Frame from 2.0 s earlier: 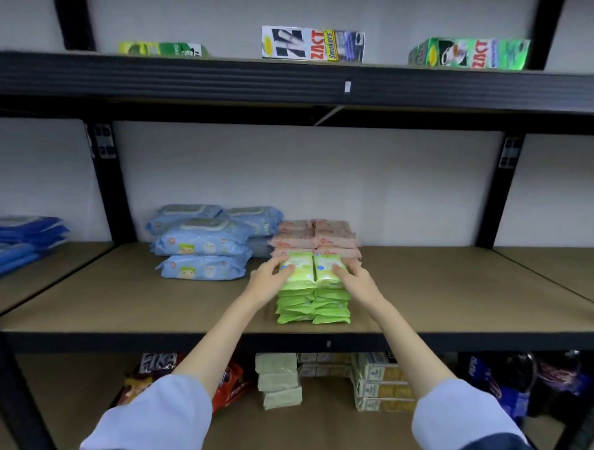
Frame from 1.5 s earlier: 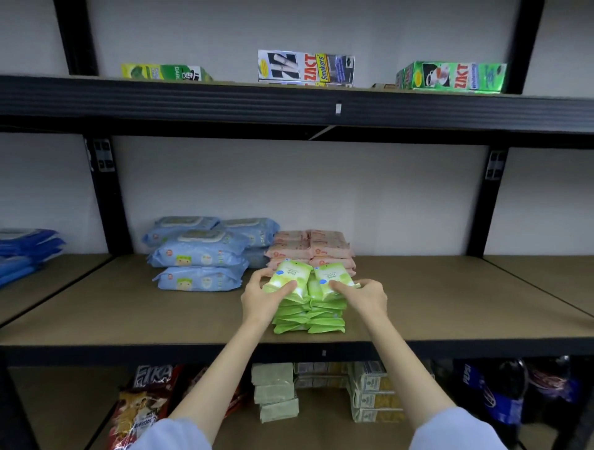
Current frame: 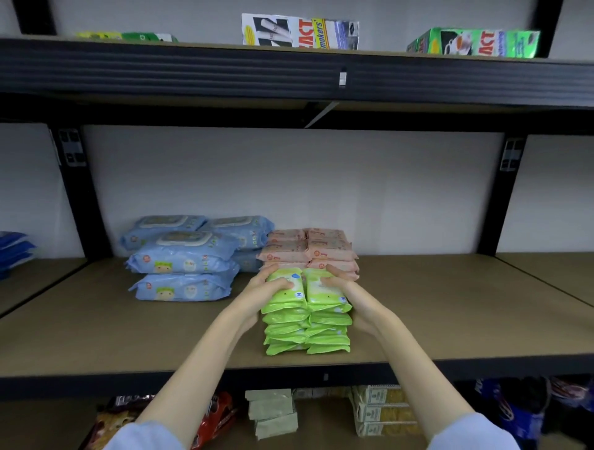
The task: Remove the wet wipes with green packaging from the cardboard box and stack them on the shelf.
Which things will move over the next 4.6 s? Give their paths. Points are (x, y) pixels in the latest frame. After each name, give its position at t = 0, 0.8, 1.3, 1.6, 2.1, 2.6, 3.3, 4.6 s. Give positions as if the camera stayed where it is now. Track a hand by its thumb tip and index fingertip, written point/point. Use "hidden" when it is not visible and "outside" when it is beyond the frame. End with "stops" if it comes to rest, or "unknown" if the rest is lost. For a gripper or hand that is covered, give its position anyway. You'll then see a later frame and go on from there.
left hand: (295, 281)/(282, 263) (304, 275)/(288, 260) (308, 282)/(287, 262) (303, 284)/(288, 263) (284, 328)/(276, 295) outside outside outside
right hand: (313, 278)/(318, 263) (316, 264)/(326, 260) (314, 280)/(325, 266) (308, 285)/(317, 266) (348, 328)/(350, 301) outside outside outside

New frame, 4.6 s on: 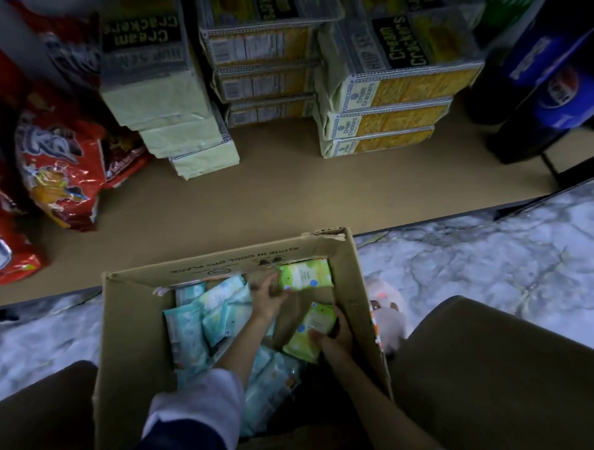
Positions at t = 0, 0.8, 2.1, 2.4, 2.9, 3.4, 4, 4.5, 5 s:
green wet wipes pack: (305, 275) (278, 292) hidden hidden hidden hidden hidden hidden hidden
left hand: (289, 294)/(279, 275) (272, 310)/(264, 286) unknown

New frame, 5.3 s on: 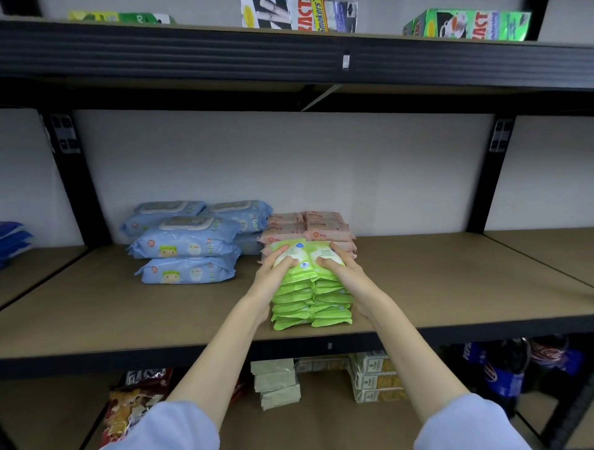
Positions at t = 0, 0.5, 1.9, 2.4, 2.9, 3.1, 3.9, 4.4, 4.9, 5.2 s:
green wet wipes pack: (291, 258) (358, 245) (379, 219) (364, 214) (374, 214) (367, 215) (364, 215) (370, 215) (379, 213) (366, 210)
green wet wipes pack: (324, 259) (386, 246) (396, 222) (385, 217) (394, 216) (394, 216) (391, 217) (391, 216) (399, 216) (383, 213)
stack of green wet wipes packs: (311, 291) (375, 274) (395, 244) (382, 239) (390, 233) (386, 233) (380, 238) (382, 238) (388, 235) (375, 232)
left hand: (298, 259)/(292, 242) (364, 246)/(359, 231) (388, 285)/(375, 222) (378, 278)/(367, 229) (396, 246)/(366, 200) (355, 206)/(344, 219) (363, 214)/(360, 214) (380, 217)/(361, 209) (383, 214)/(377, 206) (375, 205)/(369, 207)
right hand: (319, 258)/(329, 240) (383, 246)/(389, 233) (406, 270)/(408, 210) (398, 260)/(391, 214) (394, 250)/(400, 209) (432, 198)/(411, 200) (391, 214)/(389, 210) (393, 216)/(391, 209) (401, 217)/(400, 209) (385, 214)/(384, 208)

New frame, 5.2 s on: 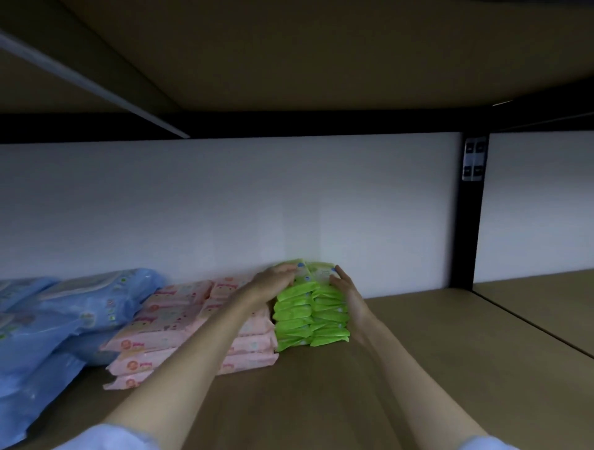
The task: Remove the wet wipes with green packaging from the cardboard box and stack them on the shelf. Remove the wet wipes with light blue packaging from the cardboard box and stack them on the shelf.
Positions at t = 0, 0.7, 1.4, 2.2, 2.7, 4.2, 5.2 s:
green wet wipes pack: (294, 276) (290, 274) (285, 272) stops
left hand: (306, 268)/(302, 269) (305, 292)/(303, 265) (305, 296)/(294, 261) (304, 334)/(287, 265) (297, 306)/(270, 274) (177, 357)/(171, 331) unknown
right hand: (327, 278)/(329, 267) (329, 274)/(326, 263) (311, 274)/(306, 262) (318, 343)/(345, 272) (313, 300)/(345, 263) (202, 341)/(217, 312) unknown

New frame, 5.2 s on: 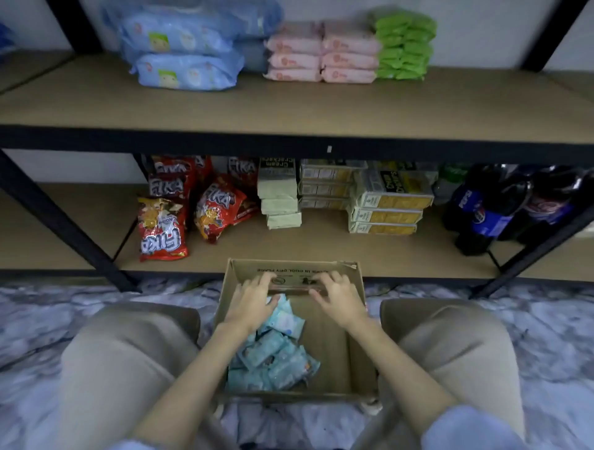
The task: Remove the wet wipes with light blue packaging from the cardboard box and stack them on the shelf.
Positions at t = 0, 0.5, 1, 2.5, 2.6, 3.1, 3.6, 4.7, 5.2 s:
light blue wet wipes pack: (263, 349) (263, 349) (265, 346) (275, 213) (271, 185) (261, 103) (263, 113) (284, 123) (292, 126)
light blue wet wipes pack: (290, 368) (290, 368) (286, 365) (333, 221) (339, 197) (345, 112) (339, 115) (362, 115) (342, 112)
left hand: (278, 291)/(274, 272) (248, 360)/(240, 342) (262, 370)/(245, 340) (278, 242)/(270, 215) (273, 219)/(264, 188) (275, 129)/(259, 97) (278, 125)/(269, 100) (253, 112)/(257, 88) (295, 110)/(262, 102)
right hand: (312, 288)/(316, 275) (298, 369)/(307, 356) (280, 371)/(302, 350) (334, 233)/(342, 197) (339, 211)/(350, 171) (353, 117)/(355, 82) (323, 126)/(336, 94) (353, 111)/(374, 100) (335, 107)/(352, 96)

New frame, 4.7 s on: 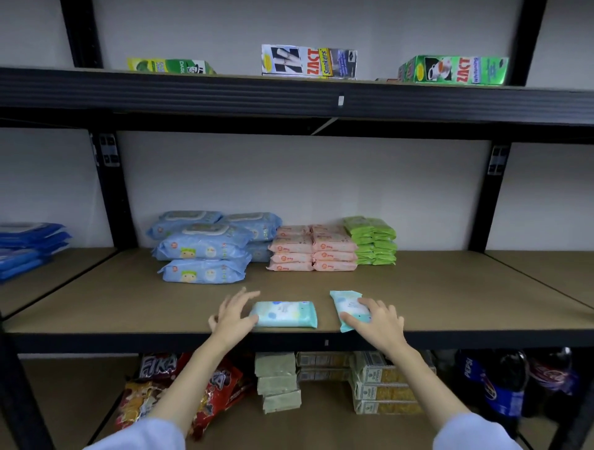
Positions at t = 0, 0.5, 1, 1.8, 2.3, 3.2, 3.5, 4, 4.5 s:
light blue wet wipes pack: (351, 309) (333, 305) (319, 304) (320, 311) stops
light blue wet wipes pack: outside outside outside outside outside outside outside outside (284, 345)
light blue wet wipes pack: outside outside outside outside outside outside outside outside (348, 357)
left hand: (259, 313)/(263, 291) (294, 310)/(266, 301) (290, 309)/(282, 296) (273, 411)/(271, 384) outside outside outside outside/(266, 434) (282, 359)/(265, 330)
right hand: (343, 309)/(358, 296) (327, 306)/(340, 292) (316, 305)/(324, 291) (334, 400)/(336, 381) outside outside outside outside/(341, 423) (349, 353)/(355, 322)

